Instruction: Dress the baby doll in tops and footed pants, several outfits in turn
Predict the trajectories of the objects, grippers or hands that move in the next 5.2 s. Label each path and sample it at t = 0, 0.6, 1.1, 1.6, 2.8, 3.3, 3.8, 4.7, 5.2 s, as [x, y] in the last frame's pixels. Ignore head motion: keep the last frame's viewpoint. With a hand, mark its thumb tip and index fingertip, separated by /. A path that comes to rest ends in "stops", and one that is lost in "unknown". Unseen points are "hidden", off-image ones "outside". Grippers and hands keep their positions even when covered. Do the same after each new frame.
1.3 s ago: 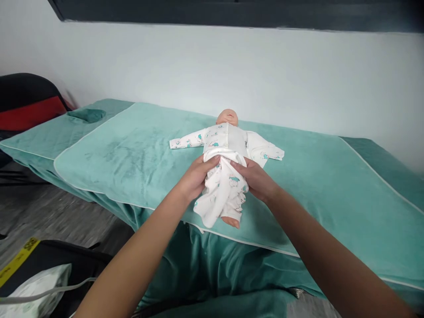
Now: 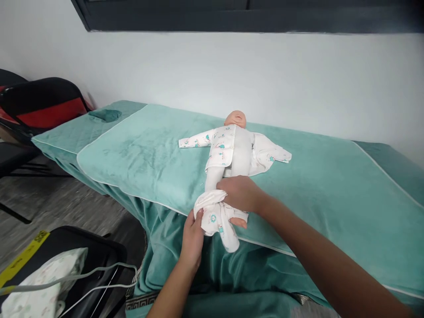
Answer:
white printed baby pants: [217, 218] [215, 196] [222, 184] [224, 187] [226, 186] [228, 175] [228, 176] [226, 176] [227, 180]
left hand: [205, 208]/[207, 205] [204, 169]/[204, 174] [216, 154]/[214, 156] [213, 157]/[215, 153] [214, 166]/[212, 165] [215, 138]/[212, 139] unknown
right hand: [222, 194]/[227, 198] [219, 180]/[219, 177] [230, 172]/[231, 171] [236, 171]/[236, 163] [244, 152]/[248, 154] [247, 134]/[250, 137] [251, 148]/[252, 154] [248, 152]/[251, 154] [246, 155]/[253, 149]

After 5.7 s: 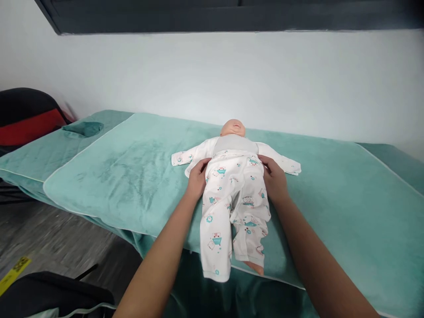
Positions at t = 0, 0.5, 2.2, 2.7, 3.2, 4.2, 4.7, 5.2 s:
white printed baby pants: [232, 203] [233, 202] [239, 196] [240, 198] [246, 201] stops
left hand: [210, 167]/[214, 161] [214, 158]/[215, 156] [215, 169]/[217, 166] [219, 171]/[224, 166] [218, 175]/[225, 168] [221, 170]/[225, 167] stops
right hand: [259, 164]/[256, 160] [255, 152]/[253, 154] [253, 167]/[252, 164] [252, 165]/[250, 160] [252, 168]/[249, 159] [255, 163]/[253, 161] [253, 165]/[251, 164] [253, 165]/[250, 162]

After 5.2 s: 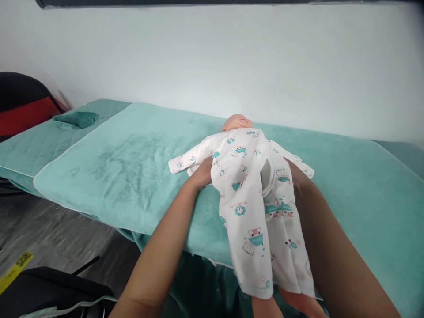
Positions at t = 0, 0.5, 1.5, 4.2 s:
left hand: [231, 170]/[231, 166] [230, 167]/[231, 159] [231, 169]/[231, 161] [232, 166]/[231, 154]

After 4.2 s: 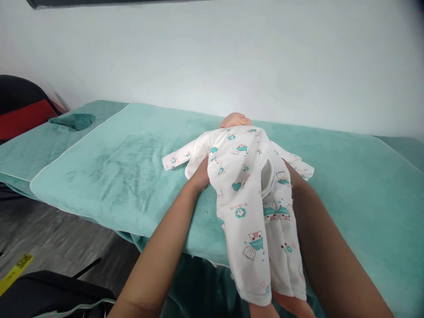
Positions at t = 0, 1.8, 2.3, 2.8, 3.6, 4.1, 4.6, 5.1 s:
white printed baby pants: [253, 205] [258, 206] [244, 197] [233, 190] [234, 190] [232, 190] [229, 183] [232, 196]

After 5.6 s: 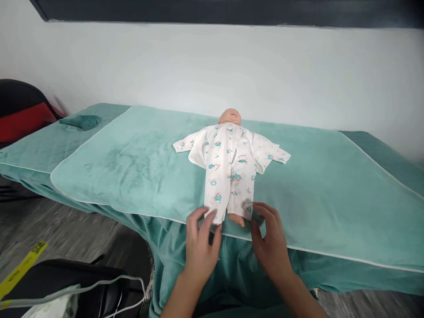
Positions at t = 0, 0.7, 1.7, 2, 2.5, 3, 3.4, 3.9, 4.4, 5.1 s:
white printed baby pants: [228, 177] [232, 173] [232, 181] [231, 182] [229, 180] [230, 182] [229, 182] [233, 180] [234, 179] [232, 190]
left hand: [216, 225]/[217, 212] [244, 223]/[245, 212] [226, 231]/[235, 223] [215, 229]/[225, 222] [216, 231]/[230, 230] [201, 208]/[208, 201] [207, 173]/[210, 168] [217, 167]/[221, 164] [214, 170]/[216, 173] [194, 167]/[194, 163]
right hand: [251, 221]/[249, 209] [255, 222]/[251, 220] [255, 234]/[253, 241] [255, 227]/[256, 235] [242, 160]/[236, 153] [223, 151]/[221, 139] [252, 169]/[249, 170] [249, 174]/[244, 175] [255, 182]/[250, 186] [263, 166]/[265, 164]

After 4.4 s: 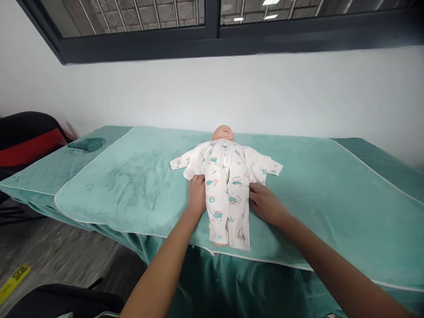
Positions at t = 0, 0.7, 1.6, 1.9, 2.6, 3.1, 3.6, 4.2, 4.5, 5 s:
white printed baby pants: [227, 194] [224, 206] stops
white printed baby top: [199, 158] [198, 165] [221, 163] [222, 162] [221, 170] [224, 175] stops
left hand: [208, 185]/[210, 188] [188, 184]/[188, 179] [205, 175]/[200, 170] [215, 178]/[212, 172] [202, 152]/[207, 154] [216, 137]/[219, 141] [217, 134]/[219, 135] stops
right hand: [248, 197]/[243, 201] [255, 180]/[257, 178] [237, 176]/[236, 180] [230, 185]/[238, 189] [217, 141]/[224, 145] [224, 138]/[224, 141] [222, 136]/[222, 139] [224, 139]/[224, 140] [223, 139]/[222, 140] [220, 140]/[217, 142]

